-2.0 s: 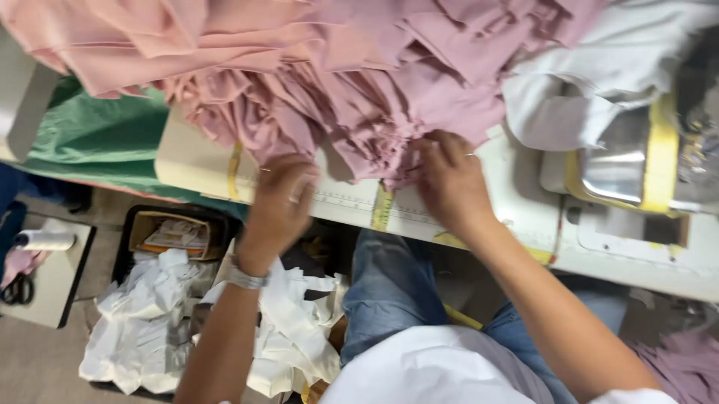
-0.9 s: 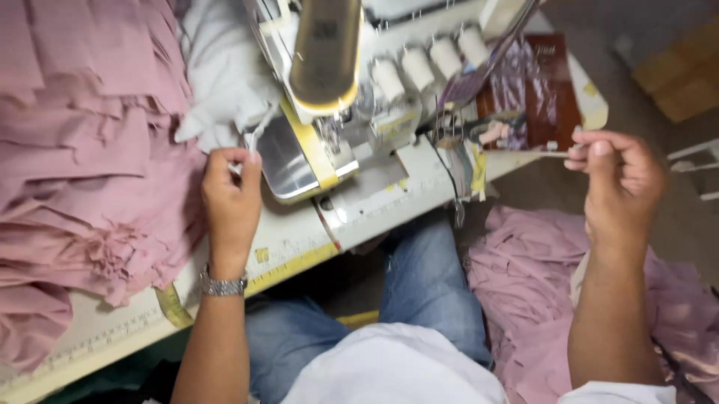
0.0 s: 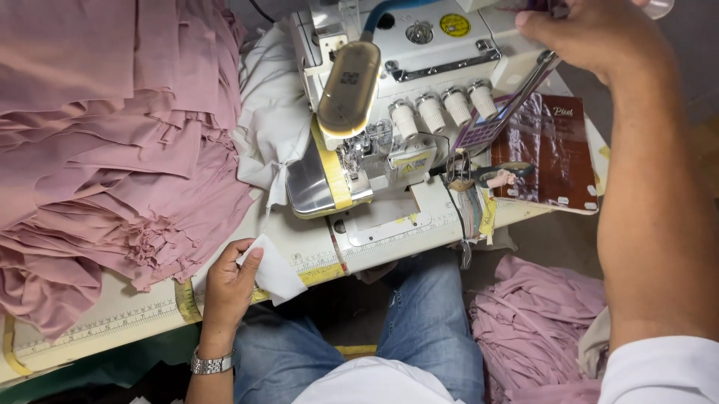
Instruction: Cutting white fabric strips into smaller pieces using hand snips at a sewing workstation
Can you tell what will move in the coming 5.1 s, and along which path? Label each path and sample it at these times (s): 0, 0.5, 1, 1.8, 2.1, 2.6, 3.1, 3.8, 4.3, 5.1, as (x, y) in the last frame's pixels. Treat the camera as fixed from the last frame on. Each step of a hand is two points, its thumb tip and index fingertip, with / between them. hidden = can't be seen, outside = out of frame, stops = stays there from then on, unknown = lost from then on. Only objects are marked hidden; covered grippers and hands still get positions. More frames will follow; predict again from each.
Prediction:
black thread snips: hidden hidden (294, 254) (305, 249) (309, 279) (319, 264) (300, 269) (321, 261) (296, 282) (299, 290)
chain of linked white fabric strips: (270, 112) (278, 128) (259, 166) (263, 182) (261, 203) (279, 192) (291, 162) (261, 193) (269, 179) (286, 168)
bunch of white fabric pieces: (273, 269) (262, 273) (252, 288) (269, 287) (255, 304) (265, 277) (271, 278) (277, 309) (270, 285) (283, 281)
left hand: (258, 250)/(262, 247) (243, 261)/(249, 260) (257, 285)/(261, 276) (278, 296)/(279, 289) (261, 320)/(264, 312) (269, 277)/(270, 262) (288, 272)/(272, 239) (283, 317)/(278, 298) (283, 282)/(274, 247) (294, 288)/(297, 273)
right hand: (520, 18)/(541, 9) (477, 255)/(474, 245) (295, 262)/(291, 242) (301, 256)/(304, 240) (305, 289)/(309, 271) (315, 267)/(313, 258) (297, 277)/(298, 263) (314, 269)/(320, 252) (296, 289)/(296, 281) (300, 300)/(296, 287)

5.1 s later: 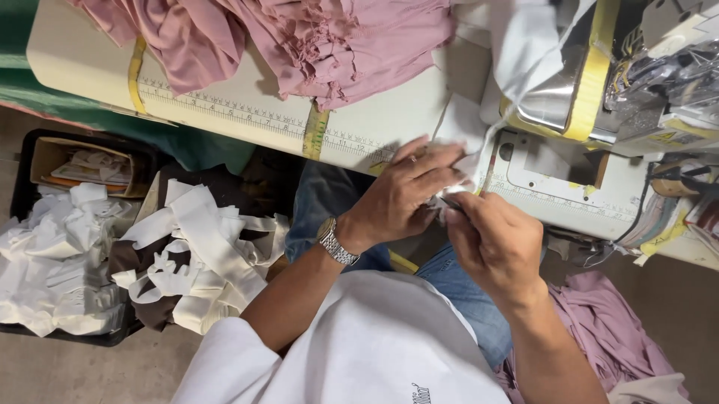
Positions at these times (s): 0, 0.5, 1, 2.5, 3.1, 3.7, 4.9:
black thread snips: (453, 203) (482, 166) (468, 214) (518, 222) (524, 215) (419, 186) (471, 159)
chain of linked white fabric strips: (519, 50) (483, 87) (492, 66) (461, 74) (456, 65) (459, 66) (486, 50)
bunch of white fabric pieces: (447, 185) (428, 221) (451, 193) (317, 226) stops
bunch of white fabric pieces: hidden hidden hidden hidden (410, 190) (415, 168) (414, 196)
left hand: (448, 197)/(468, 186) (414, 242)/(429, 227) (442, 209)/(473, 170) (377, 245)/(382, 214) (396, 173)/(399, 166) (412, 176)/(430, 155) (408, 211)/(410, 183)
right hand: (447, 214)/(452, 199) (475, 167)/(488, 156) (455, 227)/(454, 215) (508, 223)/(519, 212) (510, 219)/(525, 203) (420, 200)/(425, 190) (463, 162)/(477, 149)

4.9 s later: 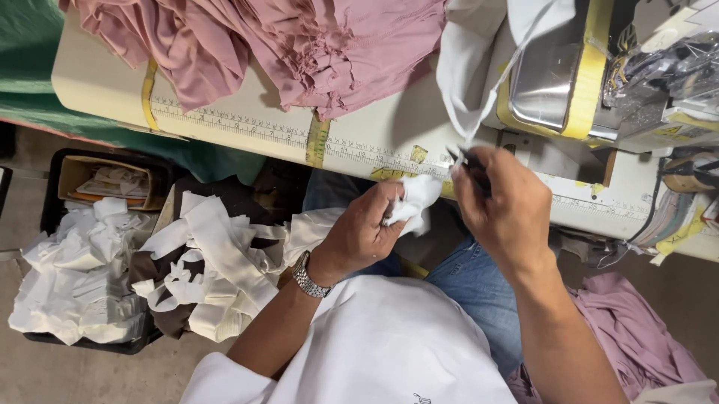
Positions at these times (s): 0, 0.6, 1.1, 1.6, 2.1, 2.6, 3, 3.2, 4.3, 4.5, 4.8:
black thread snips: (467, 164) (477, 153) (476, 191) (501, 176) (489, 181) (492, 183) (549, 171) (498, 179) (476, 194) (465, 202) (491, 174)
chain of linked white fabric strips: (477, 56) (479, 53) (487, 80) (500, 70) (495, 69) (496, 59) (505, 24) (487, 46) (494, 61) (487, 52) (472, 63)
bunch of white fabric pieces: (412, 202) (423, 200) (433, 232) (429, 225) (436, 246) (433, 225) (442, 179) (418, 219) (423, 222) (447, 194) (426, 205)
left hand: (407, 216)/(407, 189) (403, 224)/(413, 201) (431, 252)/(437, 230) (427, 236)/(435, 221) (439, 255)/(442, 246) (431, 233)/(445, 198) (438, 178)/(462, 155) (409, 231)/(420, 215) (404, 234)/(432, 194) (441, 211)/(468, 167) (420, 214)/(428, 200)
right hand: (459, 167)/(472, 153) (467, 157)/(486, 144) (471, 192)/(471, 191) (493, 179)/(505, 170) (477, 179)/(488, 173) (480, 185)/(491, 174) (537, 180)/(537, 171) (488, 186)/(502, 170) (461, 194)/(469, 183) (458, 210)/(457, 201) (482, 180)/(497, 166)

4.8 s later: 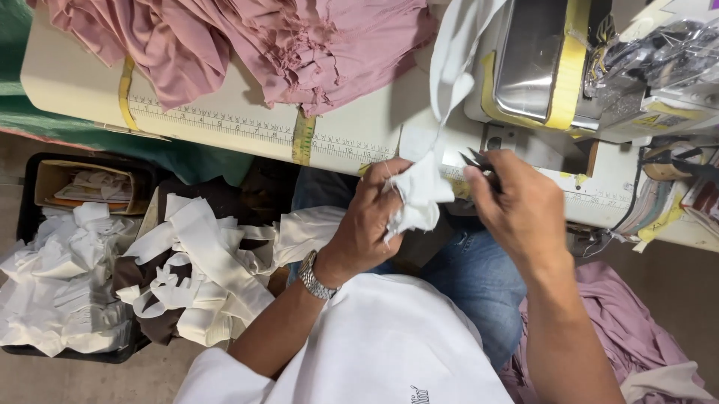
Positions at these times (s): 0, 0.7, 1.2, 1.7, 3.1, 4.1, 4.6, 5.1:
black thread snips: (480, 167) (483, 176) (469, 148) (500, 157) (409, 187) (434, 203) (493, 145) (516, 186)
chain of linked white fabric strips: (458, 56) (455, 58) (449, 53) (449, 53) (431, 41) (450, 19) (451, 17) (450, 30)
bunch of white fabric pieces: (417, 199) (416, 206) (396, 206) (330, 227) (292, 232) stops
bunch of white fabric pieces: hidden hidden hidden hidden (379, 222) (406, 204) (426, 171) (426, 186)
left hand: (411, 208)/(418, 194) (407, 222)/(423, 184) (382, 228)/(389, 208) (351, 251)/(360, 217) (381, 217)/(392, 208) (400, 180)/(417, 135) (402, 159)/(416, 149) (411, 176)/(431, 171)
right hand: (471, 173)/(485, 159) (476, 181)/(486, 176) (469, 152)/(470, 152) (488, 155)/(500, 146) (406, 195)/(411, 181) (426, 202)/(423, 191) (489, 146)/(496, 141) (506, 185)/(511, 175)

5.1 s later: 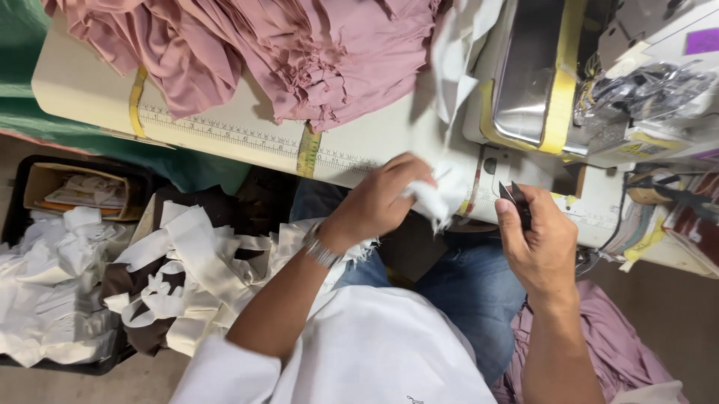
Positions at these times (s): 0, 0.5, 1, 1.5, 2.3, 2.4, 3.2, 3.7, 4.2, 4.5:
black thread snips: (515, 202) (433, 213) (460, 170) (443, 148) (482, 176) (487, 177) (480, 196) (402, 218) (422, 210) (433, 154)
chain of linked white fabric strips: (458, 56) (442, 69) (451, 57) (454, 50) (459, 51) (459, 51) (456, 57) (422, 104) (428, 92) (434, 80)
bunch of white fabric pieces: (430, 200) (392, 234) (410, 185) (407, 187) (329, 240) (327, 240) (292, 243) stops
bunch of white fabric pieces: hidden hidden hidden hidden hidden hidden (417, 206) (358, 229) (380, 203) (382, 209)
left hand: (416, 189)/(436, 185) (386, 232)/(396, 196) (400, 192)/(410, 177) (400, 193)/(408, 181) (352, 274)/(357, 234) (363, 264)/(370, 225) (411, 247)/(405, 249) (373, 242)/(389, 241) (399, 204)/(406, 189) (403, 201)/(406, 190)
right hand: (506, 201)/(510, 191) (423, 217)/(427, 201) (453, 174)/(469, 163) (436, 152)/(450, 144) (464, 177)/(474, 159) (466, 179)/(478, 162) (464, 196)/(472, 178) (396, 225)/(404, 211) (420, 220)/(422, 209) (429, 160)/(441, 149)

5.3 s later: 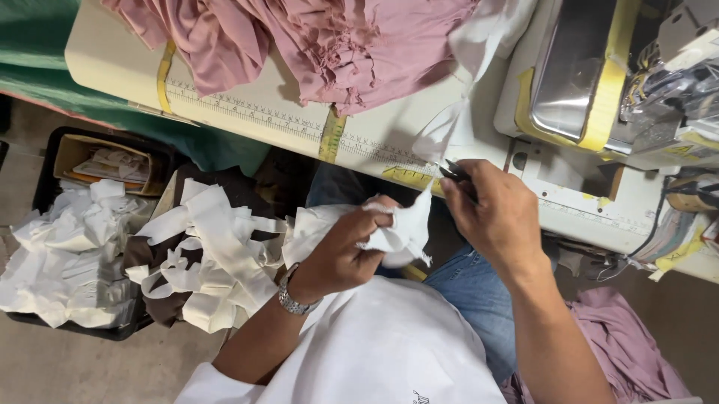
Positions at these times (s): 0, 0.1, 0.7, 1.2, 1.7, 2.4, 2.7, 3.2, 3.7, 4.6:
black thread snips: (456, 175) (455, 175) (488, 160) (447, 191) (466, 140) (513, 163) (518, 171) (528, 175) (417, 216) (446, 173)
chain of linked white fabric strips: (477, 62) (473, 60) (486, 52) (494, 43) (496, 42) (500, 36) (500, 36) (514, 21) (427, 102) (459, 81)
bunch of white fabric pieces: (401, 230) (395, 242) (424, 195) (420, 195) (416, 206) (353, 228) (362, 260) stops
white fabric piece: hidden hidden hidden hidden hidden hidden hidden (492, 83) (376, 209) (413, 210)
left hand: (391, 240)/(396, 228) (393, 246)/(408, 229) (414, 210)/(430, 186) (421, 196)/(443, 135) (414, 198)/(431, 185) (362, 251)/(372, 223) (422, 204)/(429, 180) (487, 116)/(482, 121) (371, 223)/(381, 223) (407, 213)/(413, 200)
right hand: (448, 181)/(460, 170) (445, 179)/(457, 165) (478, 165)/(496, 151) (443, 197)/(447, 182) (461, 141)/(475, 135) (503, 165)/(515, 155) (503, 169)/(513, 156) (517, 172)/(526, 157) (413, 225)/(419, 207) (441, 176)/(448, 164)

